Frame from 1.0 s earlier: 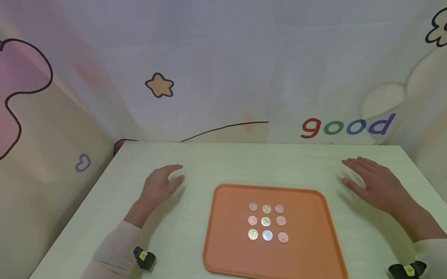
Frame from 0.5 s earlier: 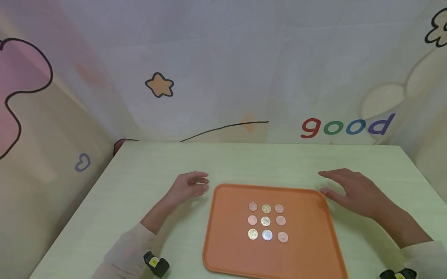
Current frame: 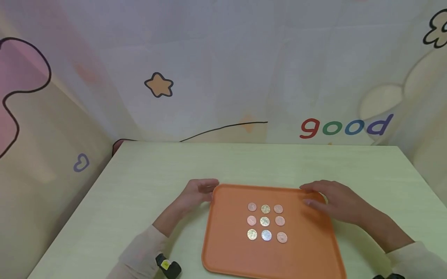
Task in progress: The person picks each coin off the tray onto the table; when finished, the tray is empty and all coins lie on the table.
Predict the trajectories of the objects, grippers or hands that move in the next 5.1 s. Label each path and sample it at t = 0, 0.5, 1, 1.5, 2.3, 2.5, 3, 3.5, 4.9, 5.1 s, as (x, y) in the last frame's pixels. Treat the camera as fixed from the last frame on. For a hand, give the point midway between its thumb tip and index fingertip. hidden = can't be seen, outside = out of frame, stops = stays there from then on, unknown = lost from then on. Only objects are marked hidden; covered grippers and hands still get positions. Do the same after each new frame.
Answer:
right hand: (299, 192) (293, 199) (288, 202) (281, 205) (275, 205) (275, 205) (276, 205) (278, 204) (276, 208) (277, 208)

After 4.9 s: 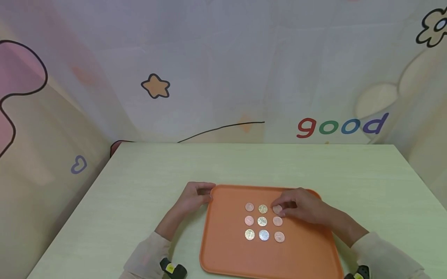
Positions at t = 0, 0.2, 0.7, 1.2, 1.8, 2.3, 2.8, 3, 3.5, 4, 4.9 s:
orange plastic tray: (269, 232) (269, 232) (269, 232) (269, 232) (270, 228) (270, 225) (270, 222) stops
copper coin: (277, 209) (277, 209) (279, 208) (283, 202) (283, 197) (284, 192) (286, 188) (286, 186) (304, 179) (337, 184) (337, 186)
right hand: (274, 207) (274, 208) (276, 207) (278, 199) (279, 193) (280, 189) (281, 184) (281, 183) (299, 177) (330, 181) (330, 184)

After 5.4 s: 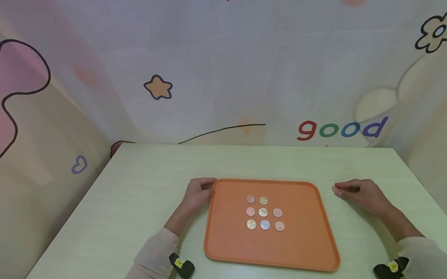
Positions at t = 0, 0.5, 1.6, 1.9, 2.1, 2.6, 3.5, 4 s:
right hand: (330, 185) (328, 185) (276, 208) (272, 208) (273, 209) (275, 208) (274, 210) (275, 206)

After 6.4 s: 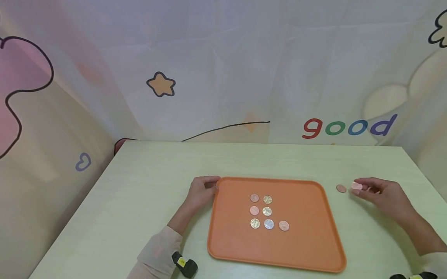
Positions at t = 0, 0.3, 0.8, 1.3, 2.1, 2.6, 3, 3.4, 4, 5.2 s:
right hand: (348, 184) (353, 185) (349, 184) (350, 184) (348, 184) (349, 185) (349, 185) (353, 184) (345, 181) (288, 215)

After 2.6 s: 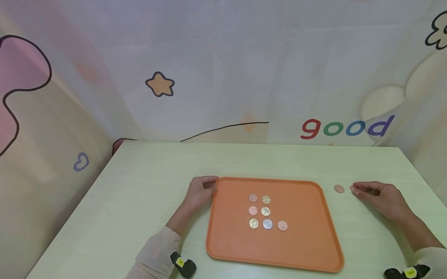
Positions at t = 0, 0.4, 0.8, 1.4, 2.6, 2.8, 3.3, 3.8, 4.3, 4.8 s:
right hand: (346, 185) (347, 185) (351, 184) (343, 181) (287, 215) (281, 218) (277, 220) stops

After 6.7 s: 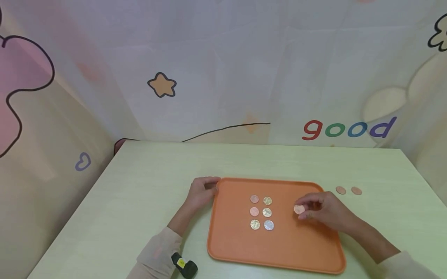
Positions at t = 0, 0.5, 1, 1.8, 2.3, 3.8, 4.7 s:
copper coin: (299, 209) (326, 196) (375, 188) (373, 191) (370, 192) hidden (371, 191)
right hand: (293, 206) (319, 193) (363, 185) (363, 187) (362, 186) (332, 180) (277, 207)

